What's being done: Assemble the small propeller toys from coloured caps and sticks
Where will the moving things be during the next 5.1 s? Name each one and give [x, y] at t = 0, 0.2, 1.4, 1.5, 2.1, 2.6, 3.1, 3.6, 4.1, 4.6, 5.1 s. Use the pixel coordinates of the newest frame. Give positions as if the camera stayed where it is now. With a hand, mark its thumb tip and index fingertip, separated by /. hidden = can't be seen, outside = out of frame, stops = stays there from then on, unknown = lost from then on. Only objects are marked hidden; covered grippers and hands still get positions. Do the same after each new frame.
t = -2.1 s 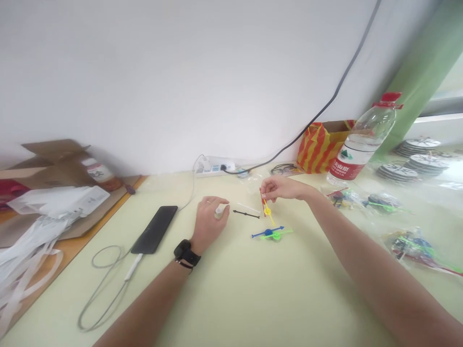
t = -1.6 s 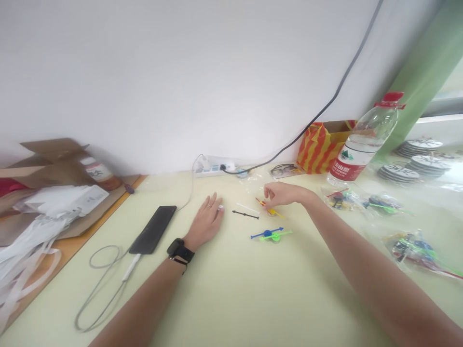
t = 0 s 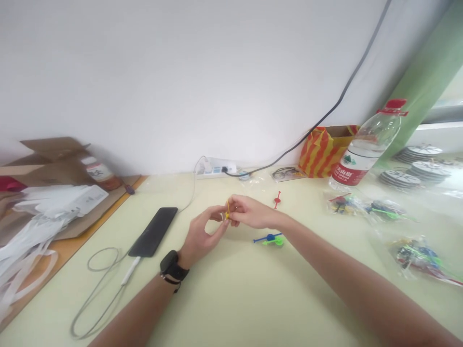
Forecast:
yellow plastic stick: [228, 211] [226, 214] [248, 218] stops
yellow round cap: [227, 216] [225, 216] [216, 215] [216, 215] hidden hidden [215, 215] stops
red plastic stick: [277, 200] [277, 200] [266, 198] [255, 205] [231, 220] [245, 210] stops
red round cap: [277, 200] [277, 200] [265, 196] [253, 203] [231, 220] [227, 223] [228, 219] [223, 216] stops
blue plastic stick: [268, 237] [268, 237] [268, 237] [268, 237] [268, 237] [268, 237] [268, 237] [269, 231] [256, 217] [232, 214] [248, 202]
blue round cap: [270, 237] [270, 237] [270, 237] [270, 237] [270, 237] [270, 237] [270, 237] [262, 227] [254, 217] [231, 216] [225, 230]
left hand: [226, 223]/[226, 210] [226, 225]/[228, 220] [215, 215]/[215, 210] [221, 218]/[221, 208] [229, 230]/[229, 230] [227, 226]/[227, 226] [226, 224]/[231, 219] [221, 219]/[225, 211] [223, 220]/[226, 208] [228, 224]/[232, 213] [225, 235]/[223, 233]
right hand: [230, 219]/[230, 214] [229, 221]/[227, 218] [263, 197]/[262, 195] [254, 203]/[252, 200] [234, 225]/[230, 225] [249, 220]/[247, 210] [259, 232]/[259, 224] [270, 236]/[270, 232] [258, 223]/[259, 220] [233, 215]/[233, 213] [246, 211]/[245, 209]

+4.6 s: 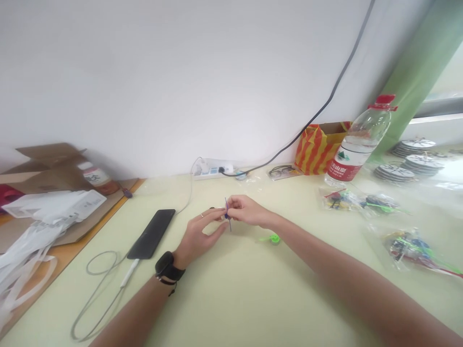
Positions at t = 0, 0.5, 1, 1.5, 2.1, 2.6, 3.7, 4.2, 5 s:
black plastic stick: [246, 216] [246, 216] [246, 216] [246, 216] [246, 216] [247, 216] [223, 224] stops
yellow plastic stick: [243, 217] [243, 217] [243, 217] [243, 217] [243, 217] [244, 217] [221, 226] stops
red plastic stick: [243, 211] [243, 211] [243, 211] hidden hidden hidden [224, 222] stops
blue plastic stick: [228, 214] [244, 201] [247, 208] hidden hidden [246, 204] [228, 221] stops
blue round cap: [227, 216] [222, 230] [215, 224] hidden hidden [211, 227] stops
green plastic stick: [273, 239] [273, 239] [270, 237] [250, 223] [243, 199] [247, 203] [226, 227] stops
green round cap: [275, 239] [275, 239] [272, 238] [248, 222] [227, 227] [225, 228] [217, 224] [217, 225] hidden
left hand: [224, 224]/[227, 213] [222, 235]/[220, 233] [216, 225]/[212, 227] [214, 221]/[216, 218] [228, 231]/[226, 231] [222, 226]/[224, 206] [223, 238]/[217, 203] [225, 233]/[219, 204] [218, 220]/[218, 210]
right hand: [229, 215]/[229, 213] [243, 210]/[242, 208] [283, 251]/[275, 235] [254, 222]/[251, 219] [237, 208]/[234, 207] [243, 210]/[246, 207] [228, 223]/[222, 217] [229, 222]/[224, 217] [233, 202]/[226, 195]

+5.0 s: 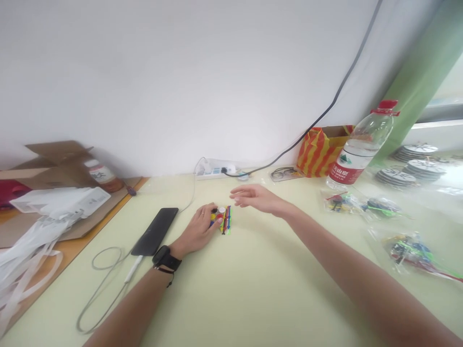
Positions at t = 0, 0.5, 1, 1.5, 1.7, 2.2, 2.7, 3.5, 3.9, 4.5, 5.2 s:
small clear bag of toy parts: [341, 203] [341, 203] [326, 202] [276, 209] [272, 212] [267, 191] [271, 192] [263, 181] [260, 170] hidden hidden
green plastic stick: hidden hidden hidden hidden hidden hidden hidden [263, 209] [263, 209] [275, 216] [277, 215]
green round cap: hidden hidden hidden hidden hidden hidden hidden [263, 212] [263, 212] [277, 215] [278, 215]
blue plastic stick: hidden hidden hidden hidden hidden hidden hidden [265, 205] [265, 205] [285, 216] [293, 220]
blue round cap: hidden hidden hidden hidden hidden hidden hidden [266, 207] [266, 207] [285, 214] [291, 218]
left hand: [220, 219]/[221, 209] [220, 219]/[218, 204] [220, 220]/[218, 203] [221, 220]/[219, 203] [221, 220]/[219, 204] [221, 220]/[219, 204] [221, 220]/[220, 204] [221, 220]/[220, 205] [221, 216]/[219, 198] [253, 235]/[257, 235] [255, 236]/[255, 236]
right hand: [235, 202]/[229, 194] [299, 173]/[298, 174] [312, 199]/[315, 196] [277, 206]/[292, 205] [273, 207]/[282, 204] [273, 188]/[284, 184] [271, 179]/[279, 182] [282, 172]/[283, 170] [276, 164]/[272, 164] [271, 213]/[269, 213] [254, 183]/[251, 185]

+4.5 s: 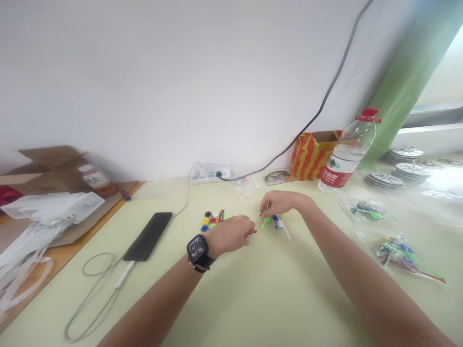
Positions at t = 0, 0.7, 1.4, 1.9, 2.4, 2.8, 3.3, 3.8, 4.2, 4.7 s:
red plastic stick: [252, 232] [246, 233] [236, 196] [241, 206] [247, 217] stops
red round cap: [244, 234] [242, 232] [236, 193] [236, 204] [236, 213] hidden hidden hidden hidden [231, 213]
green plastic stick: [266, 221] [268, 219] [268, 219] [268, 219] [265, 219] [250, 203] [243, 200] [242, 200] [247, 206] [253, 213]
green round cap: [268, 220] [268, 220] [268, 220] [268, 220] [266, 220] [249, 203] [241, 204] [241, 209] [241, 213] [238, 213]
left hand: [245, 240]/[248, 240] [246, 241]/[246, 241] [237, 196]/[238, 196] [240, 206]/[236, 207] [240, 215]/[238, 216] [244, 206]/[244, 201] [243, 208]/[245, 208] [241, 210]/[240, 211] [242, 216]/[247, 215] [238, 217]/[240, 214]
right hand: [263, 218]/[261, 218] [246, 188]/[244, 189] [240, 193]/[236, 191] [242, 203]/[238, 199] [276, 224]/[272, 218] [258, 207]/[258, 207] [245, 204]/[243, 202] [242, 206]/[245, 203] [254, 205]/[251, 199] [276, 214]/[273, 210]

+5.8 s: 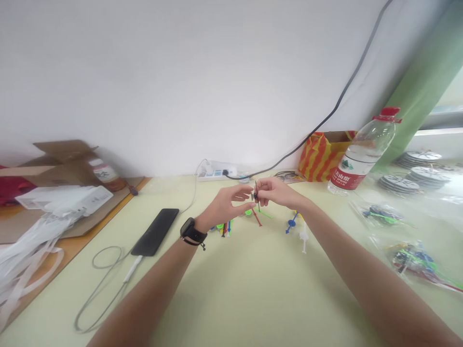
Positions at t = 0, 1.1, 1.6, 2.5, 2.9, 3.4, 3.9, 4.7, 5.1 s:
black plastic stick: [257, 196] [265, 202] [265, 202] [262, 200] [261, 200] [257, 212] stops
black round cap: [255, 196] [241, 218] hidden hidden [239, 218] stops
blue plastic stick: [292, 224] [293, 221] [280, 211] [261, 198] [266, 211] [260, 217] stops
blue round cap: [292, 223] [292, 221] [279, 209] [255, 221] [249, 220] stops
yellow plastic stick: [298, 213] [298, 213] [298, 213] hidden hidden hidden [294, 200] [252, 194] [262, 212]
yellow round cap: [299, 213] [299, 213] [299, 213] [299, 213] [299, 213] [299, 213] [297, 204] [263, 221] [244, 231]
left hand: [255, 205]/[256, 194] [245, 223]/[244, 214] [246, 217]/[245, 208] [257, 227]/[260, 225] [254, 224]/[258, 217] [252, 222]/[254, 211] [251, 213]/[254, 202] [252, 217]/[244, 218] [245, 241]/[245, 236]
right hand: [259, 199]/[258, 197] [296, 228]/[290, 222] [277, 212]/[280, 208] [266, 205]/[261, 204] [261, 207]/[263, 206] [262, 209]/[263, 205] [297, 210]/[295, 206] [255, 200]/[253, 201] [284, 227]/[282, 221]

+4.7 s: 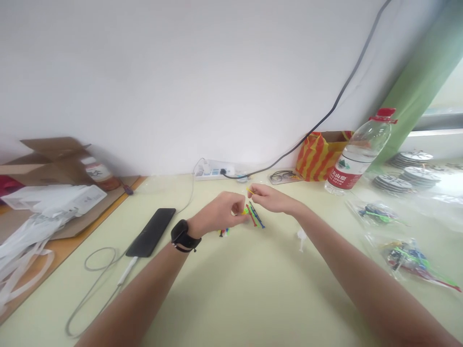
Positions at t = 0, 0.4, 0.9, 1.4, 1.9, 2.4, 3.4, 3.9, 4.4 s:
yellow plastic stick: [250, 194] [260, 212] stops
yellow round cap: [261, 221] [242, 231] [240, 228] [238, 225] [236, 226] [236, 226] [236, 226] hidden hidden
white plastic stick: [302, 237] [302, 237] [302, 235] [299, 235] [270, 215] [241, 188] [255, 187] [262, 209] [262, 209]
white round cap: [301, 234] [301, 234] [302, 235] [298, 234] [270, 214] [240, 187] [244, 217] [247, 231] [246, 231]
left hand: [250, 217]/[242, 218] [243, 241]/[243, 236] [245, 233]/[249, 215] [242, 233]/[245, 220] [248, 216]/[250, 206] [243, 189]/[240, 186] [253, 215]/[249, 215] [251, 238]/[252, 237] [248, 239]/[253, 230]
right hand: [254, 200]/[251, 201] [282, 226]/[279, 221] [307, 236]/[298, 221] [304, 234]/[295, 229] [274, 209]/[269, 209] [243, 191]/[243, 189] [259, 196]/[253, 192] [257, 216]/[260, 209] [271, 193]/[264, 192]

